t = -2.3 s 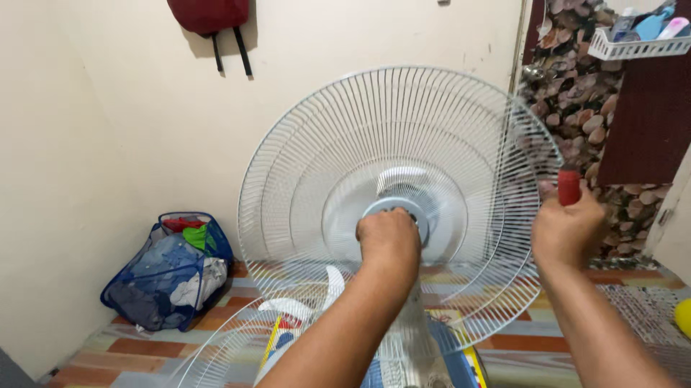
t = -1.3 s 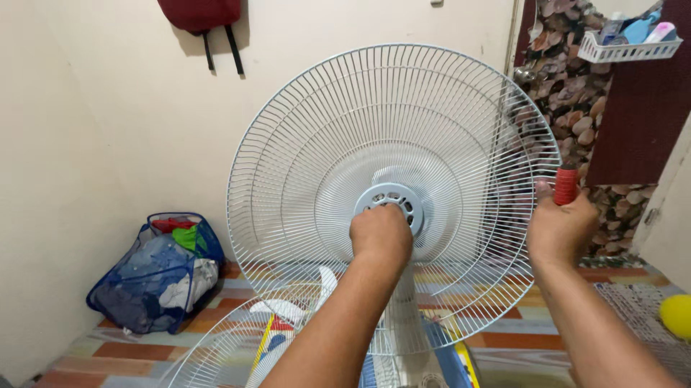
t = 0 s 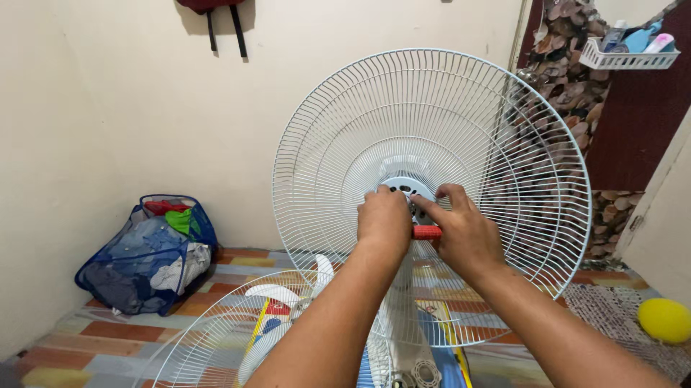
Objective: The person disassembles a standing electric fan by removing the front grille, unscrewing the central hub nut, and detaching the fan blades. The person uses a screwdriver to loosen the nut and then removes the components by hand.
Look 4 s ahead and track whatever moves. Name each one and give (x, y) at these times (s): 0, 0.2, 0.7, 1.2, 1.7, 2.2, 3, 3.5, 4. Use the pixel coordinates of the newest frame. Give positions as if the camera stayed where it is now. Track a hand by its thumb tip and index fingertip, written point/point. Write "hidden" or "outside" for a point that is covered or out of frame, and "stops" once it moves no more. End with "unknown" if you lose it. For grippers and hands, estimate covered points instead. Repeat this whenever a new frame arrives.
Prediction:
red-handled screwdriver: (430, 232) (428, 231) (426, 235) (429, 236) (439, 285) (433, 249) (455, 244) (434, 257) (381, 304)
left hand: (398, 216)/(395, 205) (400, 218)/(397, 207) (412, 216)/(402, 209) (413, 233)/(405, 207) (410, 208)/(393, 188) (409, 220)/(396, 198) (413, 210)/(398, 203) (412, 223)/(397, 188) (367, 278)/(344, 253)
right hand: (432, 236)/(413, 198) (425, 235)/(410, 199) (420, 238)/(411, 202) (437, 240)/(416, 205) (436, 270)/(426, 247) (438, 251)/(422, 239) (433, 232)/(422, 214) (420, 240)/(413, 226) (369, 285)/(364, 283)

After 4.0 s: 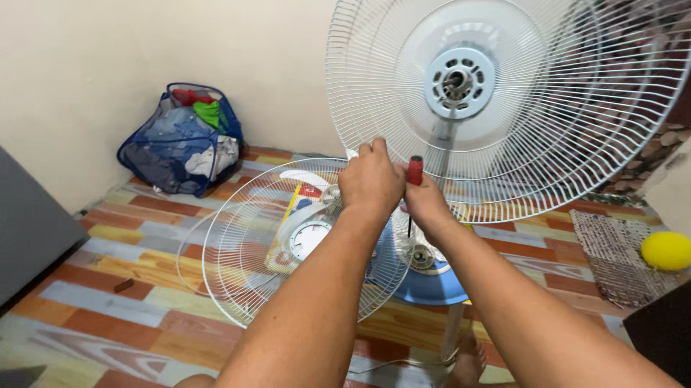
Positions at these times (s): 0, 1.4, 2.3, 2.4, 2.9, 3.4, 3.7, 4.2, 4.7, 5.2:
red-handled screwdriver: (413, 183) hidden (335, 273) (335, 273) (335, 273) (335, 273) (335, 273) (335, 273) hidden hidden
white ribbed plastic lock nut: hidden hidden (443, 246) (445, 244) (456, 242) (447, 233) (426, 230) (402, 206) (480, 106) (478, 90)
round blade cap with metal centre: (421, 258) (421, 258) (421, 258) (421, 258) (420, 233) (422, 240) (413, 258) hidden hidden hidden
left hand: (398, 165)/(376, 140) (372, 259)/(370, 238) (394, 249)/(390, 238) (396, 246)/(393, 237) (413, 239)/(412, 229) (425, 211)/(424, 227) (413, 218)/(421, 242) (383, 193)/(375, 220) (427, 104)/(424, 118) (435, 85)/(436, 91)
right hand: (396, 175)/(390, 174) (420, 241)/(411, 237) (414, 279)/(421, 246) (414, 275)/(422, 248) (438, 262)/(447, 239) (427, 249)/(427, 236) (408, 240)/(405, 226) (383, 217)/(389, 213) (460, 118)/(456, 147) (464, 108)/(457, 119)

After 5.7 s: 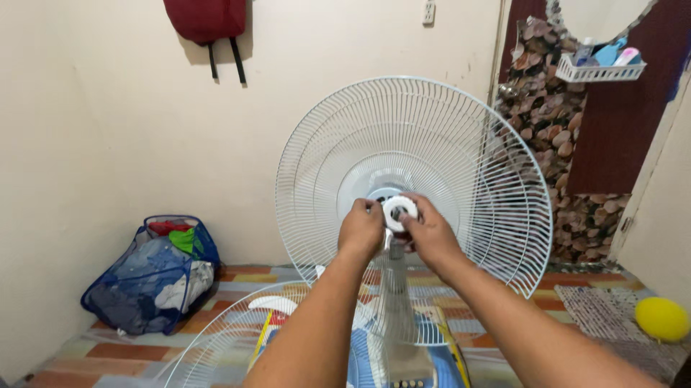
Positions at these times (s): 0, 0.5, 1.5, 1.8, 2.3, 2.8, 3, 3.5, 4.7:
white ribbed plastic lock nut: (399, 212) (383, 217) (387, 213) (386, 214) (383, 210) (379, 206) stops
left hand: (375, 201)/(373, 207) (372, 205)/(384, 213) (383, 220)/(371, 214) (383, 222)/(370, 218) (382, 237)/(375, 215) (386, 228)/(381, 215) stops
right hand: (401, 217)/(398, 200) (381, 226)/(374, 203) (384, 227)/(389, 192) (382, 236)/(384, 194) (383, 235)/(378, 199) (390, 219)/(388, 194) (392, 218)/(396, 193) (390, 228)/(388, 198) (389, 225)/(381, 195)

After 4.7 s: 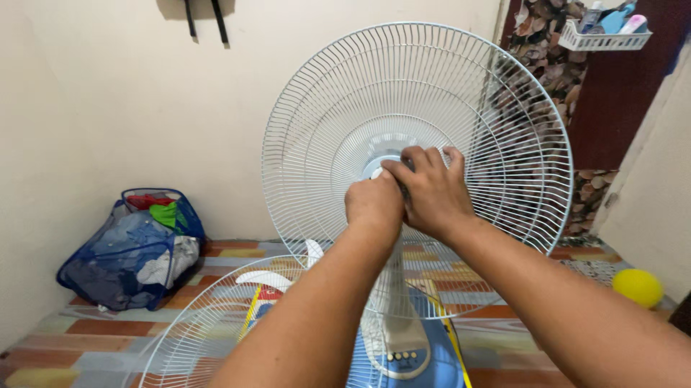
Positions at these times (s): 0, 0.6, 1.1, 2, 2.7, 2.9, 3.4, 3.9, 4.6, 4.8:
left hand: (391, 198)/(382, 182) (382, 198)/(380, 194) (385, 202)/(379, 197) (385, 201)/(381, 198) (383, 196)/(379, 194) (383, 200)/(380, 196) (383, 202)/(379, 195) (385, 195)/(375, 186) stops
right hand: (396, 196)/(389, 163) (391, 197)/(385, 165) (392, 200)/(382, 166) (392, 202)/(381, 159) (386, 183)/(386, 159) (393, 198)/(381, 161) (393, 195)/(388, 163) (393, 195)/(387, 163) (390, 186)/(389, 162) (393, 200)/(385, 158)

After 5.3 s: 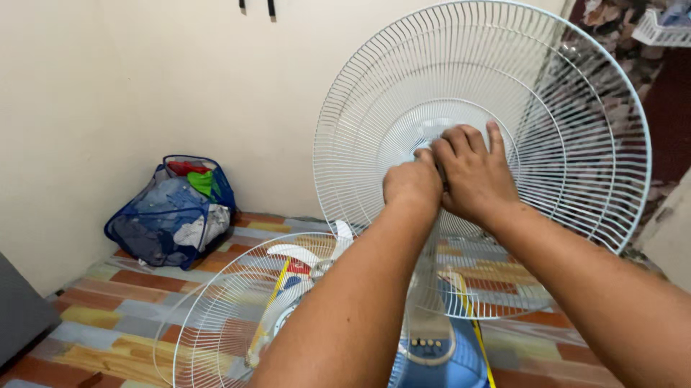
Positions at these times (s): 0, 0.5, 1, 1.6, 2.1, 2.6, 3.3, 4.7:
rear wire fan grille with pale blue hub: (434, 166) (433, 156) (427, 153) (424, 162) (424, 165) (424, 166) (430, 168) (425, 170)
left hand: (430, 180)/(412, 149) (428, 176)/(407, 140) (422, 177)/(402, 145) (420, 184)/(400, 148) (428, 191)/(401, 150) (424, 190)/(402, 156) (435, 182)/(416, 163) (423, 194)/(411, 159)
right hand: (435, 180)/(433, 143) (436, 181)/(430, 136) (432, 178)/(426, 135) (436, 184)/(423, 149) (430, 193)/(424, 150) (426, 188)/(419, 148) (437, 170)/(440, 149) (431, 187)/(422, 148)

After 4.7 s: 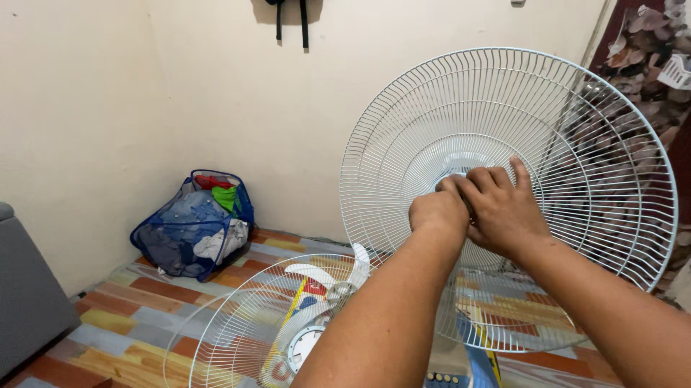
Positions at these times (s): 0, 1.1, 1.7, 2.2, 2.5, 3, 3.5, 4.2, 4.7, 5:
left hand: (454, 222)/(443, 188) (459, 212)/(451, 200) (454, 211)/(452, 210) (457, 206)/(451, 197) (458, 206)/(448, 195) (464, 201)/(455, 190) (458, 212)/(446, 198) (446, 225)/(443, 218) (442, 227)/(443, 222) (449, 225)/(447, 218)
right hand: (463, 216)/(457, 178) (467, 216)/(455, 175) (462, 222)/(458, 176) (466, 217)/(463, 176) (469, 208)/(463, 174) (466, 214)/(462, 178) (459, 208)/(454, 176) (457, 201)/(459, 180) (454, 204)/(460, 176) (456, 214)/(448, 177)

